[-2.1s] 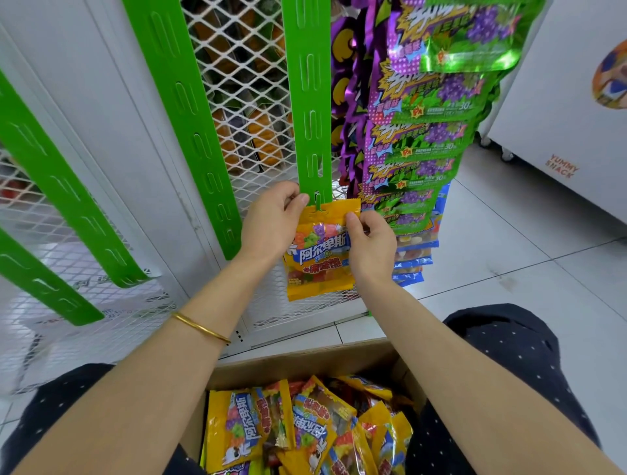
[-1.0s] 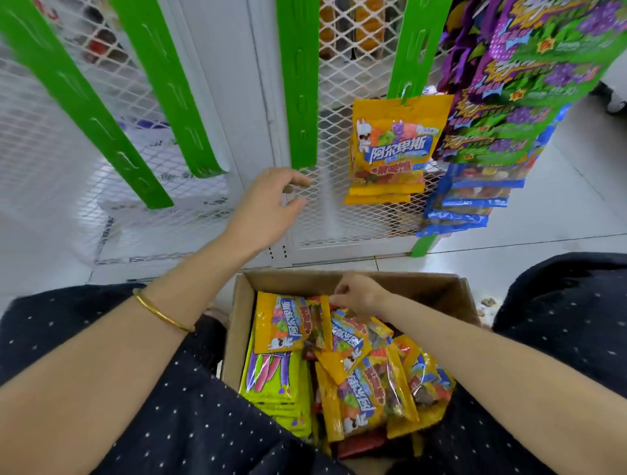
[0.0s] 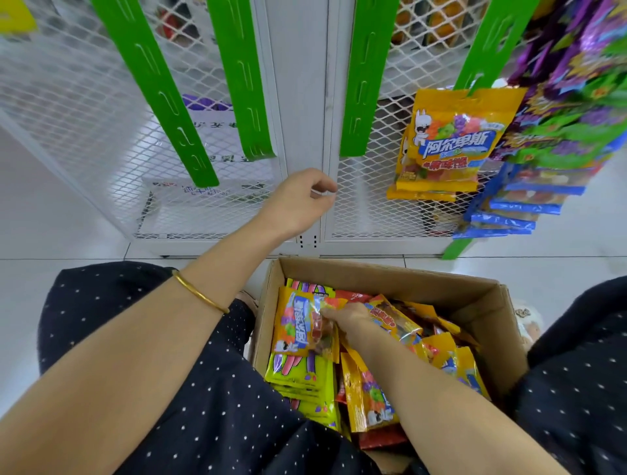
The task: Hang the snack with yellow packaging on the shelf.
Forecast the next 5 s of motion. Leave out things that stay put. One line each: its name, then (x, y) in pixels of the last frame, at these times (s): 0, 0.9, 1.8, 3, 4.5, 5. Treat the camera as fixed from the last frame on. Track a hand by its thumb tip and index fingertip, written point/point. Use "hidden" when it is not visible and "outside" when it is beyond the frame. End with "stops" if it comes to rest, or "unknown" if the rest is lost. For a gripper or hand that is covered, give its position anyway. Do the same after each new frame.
yellow candy bag: (306, 323) (471, 200) (575, 50) (555, 74) (576, 83) (576, 83)
yellow candy bag: (392, 321) (392, 321) (392, 321) (392, 321) (409, 270) (445, 188)
left hand: (330, 192)/(338, 185) (434, 184)/(436, 188) outside/(502, 29) (455, 82)/(460, 19) (404, 279)/(391, 287) (478, 136)/(479, 127)
right hand: (317, 307)/(332, 315) (469, 176)/(477, 145) (545, 11)/(545, 16) (516, 143)/(552, 112) (445, 266)/(444, 263) (500, 131)/(506, 135)

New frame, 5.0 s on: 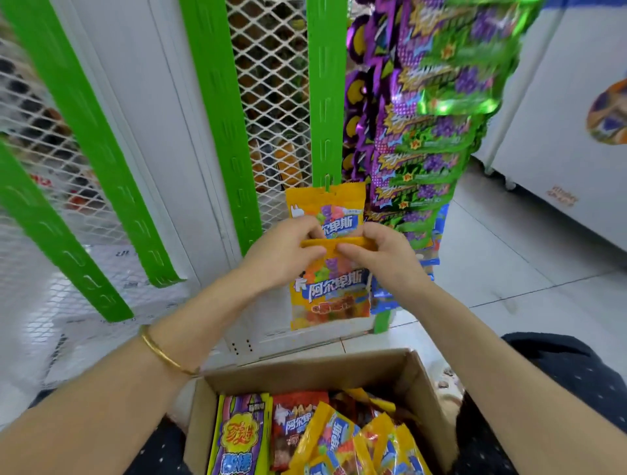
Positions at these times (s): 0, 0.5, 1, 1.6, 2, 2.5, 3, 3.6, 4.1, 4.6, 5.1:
yellow candy bag: (330, 282) (331, 189) (328, 196) (331, 207) (328, 234) stops
yellow candy bag: (328, 434) (328, 434) (328, 434) (328, 434) (328, 434) (323, 432) (321, 373) (351, 183) (346, 110) (340, 114) (337, 120)
left hand: (327, 248)/(325, 242) (331, 115)/(318, 137) (333, 113)/(316, 143) (313, 169)/(308, 140) (286, 286)/(274, 251) (284, 308)/(281, 283) (304, 353)/(298, 330) (317, 120)/(305, 103) (336, 66)/(318, 86) (334, 65)/(312, 90) (333, 65)/(310, 92)
right hand: (338, 244)/(341, 247) (345, 137)/(344, 147) (339, 145)/(346, 149) (352, 180)/(365, 149) (340, 344)/(344, 339) (322, 424)/(332, 402) (327, 356)/(324, 356) (357, 173)/(359, 167) (353, 94)/(354, 108) (349, 98)/(353, 118) (351, 103)/(354, 130)

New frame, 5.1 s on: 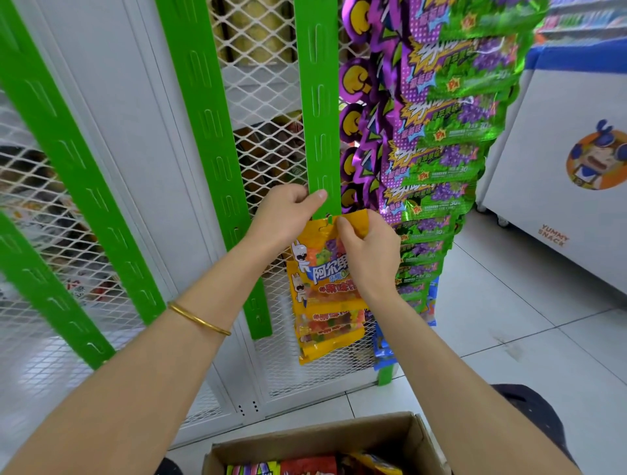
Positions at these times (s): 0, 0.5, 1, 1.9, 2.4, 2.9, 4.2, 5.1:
yellow candy bag: (331, 260) (332, 273) (337, 307) stops
yellow candy bag: outside outside outside outside (324, 441) (340, 275) (331, 246) (332, 281)
left hand: (326, 187)/(307, 212) (311, 221)/(311, 207) (298, 386)/(303, 366) (299, 398)/(304, 386) (306, 401)/(306, 400) (312, 173)/(300, 156) (316, 152)/(300, 176) (316, 408)/(324, 390)
right hand: (343, 213)/(347, 234) (349, 241)/(364, 237) outside/(354, 462) outside (335, 408)/(330, 404) (356, 236)/(364, 211) (346, 197)/(337, 191) outside/(369, 457)

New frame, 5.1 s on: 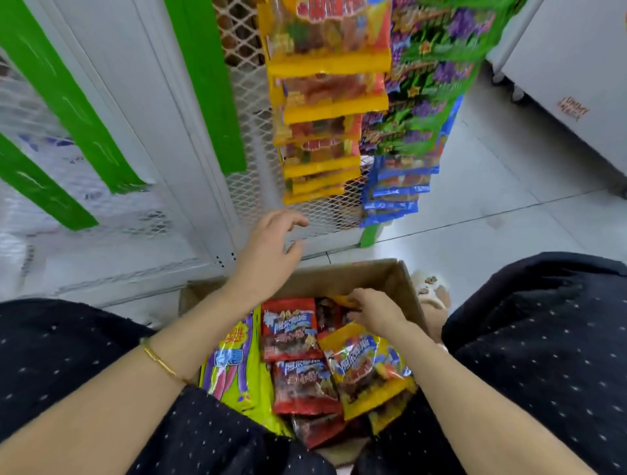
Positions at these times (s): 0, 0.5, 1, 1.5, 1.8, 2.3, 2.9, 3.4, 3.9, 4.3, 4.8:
yellow candy bag: (361, 364) (353, 348) (337, 193) outside outside outside outside outside stops
yellow candy bag: (394, 394) (394, 394) (394, 394) (394, 394) (394, 394) (394, 394) (394, 394) (394, 394) (376, 324) (358, 191) hidden
left hand: (298, 240)/(308, 223) (304, 246)/(313, 230) (312, 169)/(313, 170) outside outside outside outside (318, 258)/(326, 242) (341, 284)/(342, 267) (317, 189)/(320, 186) outside
right hand: (347, 311)/(349, 296) (355, 311)/(356, 308) (350, 167)/(353, 148) outside outside outside outside (359, 313)/(361, 303) (364, 303)/(363, 302) (346, 190)/(355, 180) outside

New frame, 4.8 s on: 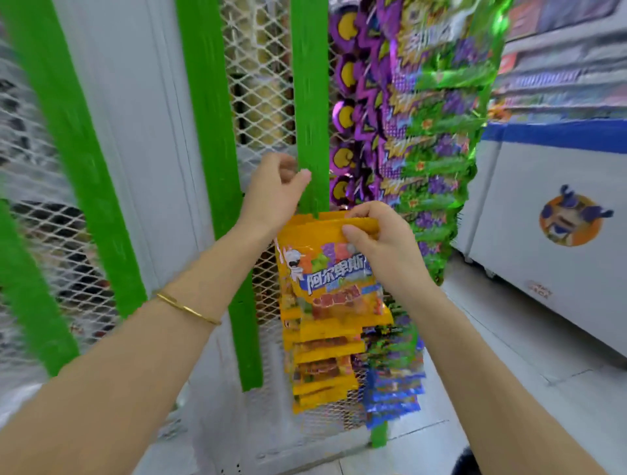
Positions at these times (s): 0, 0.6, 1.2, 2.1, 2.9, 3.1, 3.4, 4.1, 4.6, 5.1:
yellow candy bag: (335, 274) (319, 210) (317, 236) hidden hidden hidden (319, 266) stops
yellow candy bag: hidden hidden hidden outside outside outside (320, 429) (333, 208) (321, 175) (314, 190)
left hand: (308, 166)/(297, 158) (314, 137)/(306, 162) (306, 166)/(303, 161) outside/(322, 460) outside/(321, 457) (304, 459)/(311, 452) (303, 406)/(311, 398) (305, 108)/(293, 107) (308, 92)/(306, 111) (305, 92)/(300, 122)
right hand: (346, 224)/(346, 224) (330, 151)/(332, 150) (326, 180)/(331, 178) outside (319, 454)/(308, 457) (343, 430)/(336, 429) (338, 395)/(330, 393) (352, 166)/(333, 154) (345, 130)/(327, 109) (338, 144)/(322, 121)

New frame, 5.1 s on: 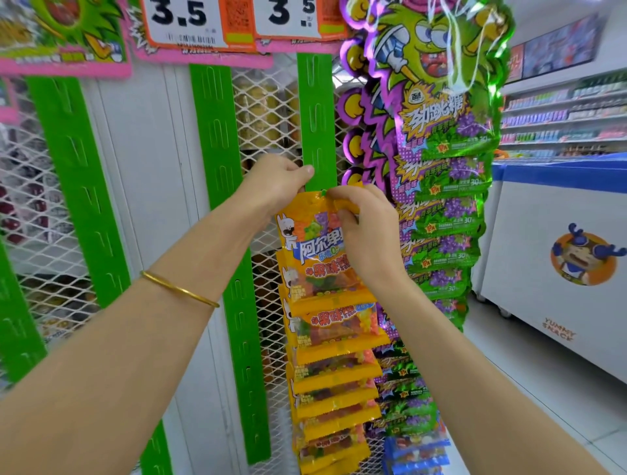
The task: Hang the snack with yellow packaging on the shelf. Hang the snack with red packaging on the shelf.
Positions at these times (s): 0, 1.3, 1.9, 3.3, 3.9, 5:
yellow candy bag: (323, 250) (333, 263) (333, 263) (333, 263) hidden hidden
left hand: (314, 162)/(309, 190) (289, 415)/(295, 390) outside outside (243, 448)/(245, 437) (251, 456)/outside
right hand: (347, 209)/(330, 187) (344, 408)/(336, 402) outside outside/(276, 441) outside/(262, 443) outside/(266, 471)

